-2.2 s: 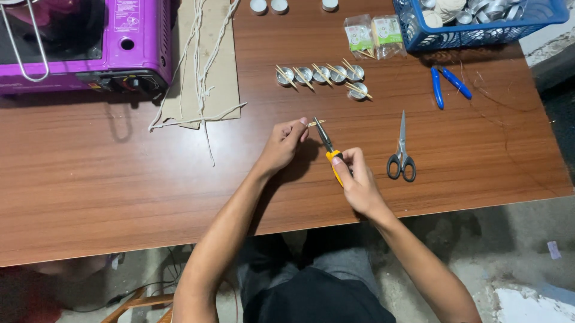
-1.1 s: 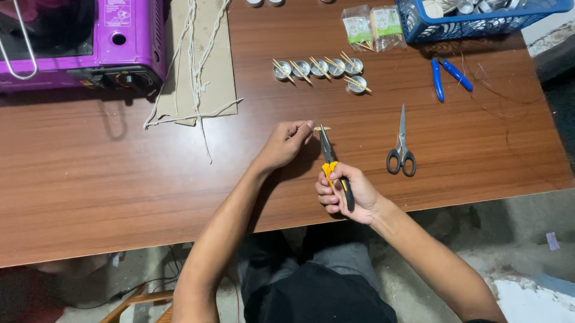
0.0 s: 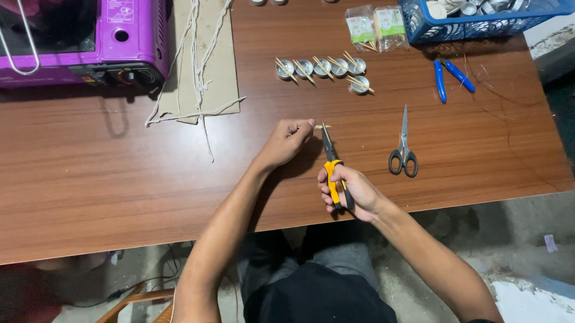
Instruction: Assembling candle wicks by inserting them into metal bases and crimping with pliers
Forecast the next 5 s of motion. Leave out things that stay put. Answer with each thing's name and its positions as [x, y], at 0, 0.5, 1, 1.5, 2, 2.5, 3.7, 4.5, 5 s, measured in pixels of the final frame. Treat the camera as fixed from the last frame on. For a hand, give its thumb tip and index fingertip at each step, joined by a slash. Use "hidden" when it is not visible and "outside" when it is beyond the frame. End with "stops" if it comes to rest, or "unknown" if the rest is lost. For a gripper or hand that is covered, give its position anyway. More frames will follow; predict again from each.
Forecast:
yellow and black needle-nose pliers: [332, 164] [334, 161] [336, 158] [334, 160] [336, 158] [357, 148] [434, 103] [436, 90] [437, 96]
toothpick pair with clamped wick: [321, 127] [320, 124] [321, 123] [320, 123] [321, 123] [303, 108] [296, 102] [290, 99] [296, 99]
left hand: [313, 124]/[303, 143] [312, 121]/[302, 142] [313, 121]/[302, 141] [311, 121]/[303, 141] [312, 119]/[306, 141] [291, 105]/[292, 128] [282, 100]/[280, 123] [276, 101]/[278, 125] [282, 101]/[281, 126]
right hand: [329, 180]/[318, 180] [323, 180]/[324, 173] [328, 178]/[316, 173] [327, 178]/[316, 173] [327, 177]/[329, 170] [349, 164]/[336, 158] [420, 111]/[442, 96] [429, 85]/[456, 79] outside/[437, 1]

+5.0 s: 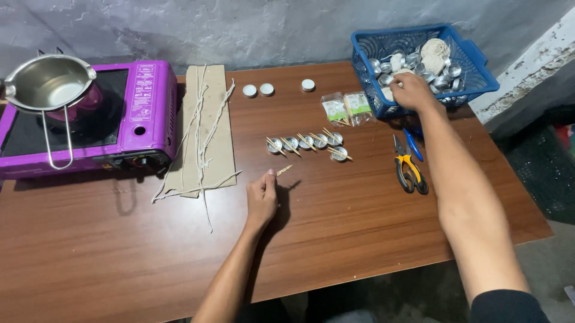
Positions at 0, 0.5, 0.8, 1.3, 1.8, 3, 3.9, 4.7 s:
toothpick pair with clamped wick: [283, 170] [285, 171] [284, 171] [283, 170] [284, 171] [298, 182] [320, 153] [318, 154]
aluminium tealight cup: hidden hidden [397, 73] [324, 157] [322, 158] stops
left hand: [271, 172]/[272, 194] [273, 173]/[275, 193] [272, 173]/[274, 194] [272, 173]/[272, 192] [272, 172]/[272, 193] [289, 179]/[288, 199] [283, 175]/[285, 197] [284, 175]/[286, 198]
right hand: [393, 84]/[390, 87] [380, 85]/[382, 89] [392, 73]/[389, 65] [325, 171]/[322, 168] [323, 169]/[319, 168] [308, 183]/[306, 179] [332, 162]/[332, 162] [324, 167]/[322, 163]

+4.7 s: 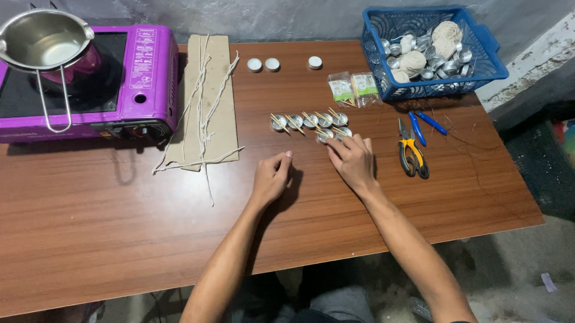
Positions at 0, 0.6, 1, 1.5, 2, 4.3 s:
left hand: [289, 152]/[290, 176] [290, 152]/[289, 177] [287, 153]/[288, 175] [280, 154]/[287, 154] [275, 155]/[278, 153] outside
right hand: [329, 147]/[328, 142] [328, 143]/[328, 142] [328, 144]/[329, 142] [323, 153]/[329, 155] [377, 143]/[376, 143] [406, 178]/[425, 173]

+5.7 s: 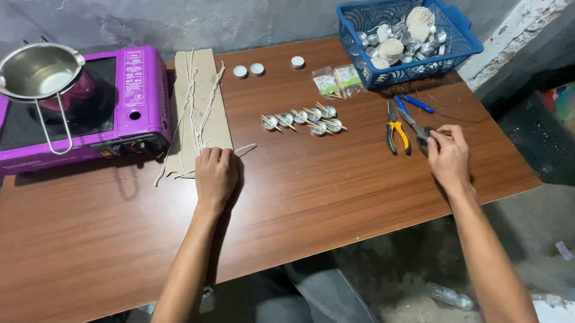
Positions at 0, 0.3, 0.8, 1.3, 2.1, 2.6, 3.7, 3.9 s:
black-handled scissors: [418, 130] [449, 127] [354, 177] [348, 177] [315, 194] [303, 189] [311, 182] [311, 180]
length of white wick string: [235, 152] [244, 146] [261, 159] [263, 165] [269, 168] [276, 173] [252, 173] [252, 173]
left hand: [231, 158]/[229, 159] [242, 154]/[237, 156] [265, 163]/[262, 160] [269, 167]/[269, 162] [276, 168]/[276, 167] [284, 173]/[284, 171] [295, 169]/[299, 166] [295, 168]/[299, 165]
right hand: [434, 140]/[432, 132] [457, 136]/[458, 129] [373, 183]/[375, 174] [363, 193]/[365, 185] [315, 211]/[318, 217] [303, 205]/[307, 214] [309, 195]/[311, 208] [309, 193]/[311, 205]

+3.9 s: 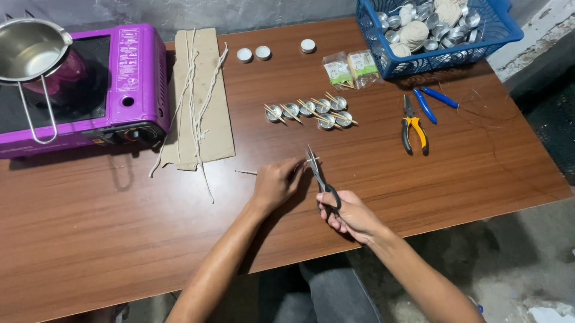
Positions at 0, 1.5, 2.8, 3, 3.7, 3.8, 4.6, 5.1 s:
black-handled scissors: [319, 179] [392, 159] [381, 156] stops
length of white wick string: [255, 173] [170, 190] [154, 182] [156, 181] [157, 175] stops
left hand: [302, 168]/[307, 164] [219, 146]/[220, 142] [225, 144]/[222, 142] stops
right hand: [316, 194]/[319, 207] [390, 167]/[398, 160] [361, 103]/[353, 91] [361, 102]/[355, 91] [355, 105]/[351, 86] [356, 104]/[354, 89] [358, 97]/[359, 95] [362, 98]/[362, 97]

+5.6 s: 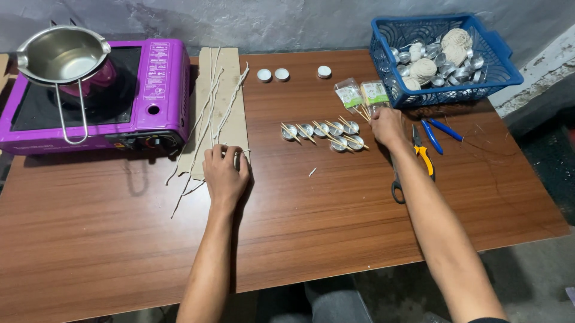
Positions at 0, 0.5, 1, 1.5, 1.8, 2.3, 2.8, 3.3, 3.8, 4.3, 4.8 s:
short white wick piece: [313, 172] [313, 172] [313, 172] [313, 172] [313, 172] [313, 172] [313, 172] [314, 173] [331, 163] [323, 167] [317, 170]
pair of wooden toothpicks: [367, 113] [370, 114] [333, 154] [321, 173] [319, 174] [318, 175] [302, 159] [311, 166] [311, 168] [313, 170] [317, 173]
left hand: [242, 157]/[239, 154] [242, 156]/[239, 153] [285, 166]/[287, 153] [310, 176]/[311, 172] [310, 178]/[310, 175] [309, 177]/[309, 175] [288, 163]/[288, 165] [298, 169]/[299, 172] [297, 172]/[298, 175] [302, 172]/[303, 176] [304, 174]/[304, 177]
right hand: [372, 121]/[371, 121] [377, 123]/[374, 124] [345, 159]/[343, 154] [331, 174]/[331, 170] [329, 175]/[329, 171] [326, 175]/[327, 173] [330, 167]/[327, 163] [318, 174]/[320, 172] [334, 163]/[330, 159] [326, 168]/[322, 163] [319, 175]/[319, 163]

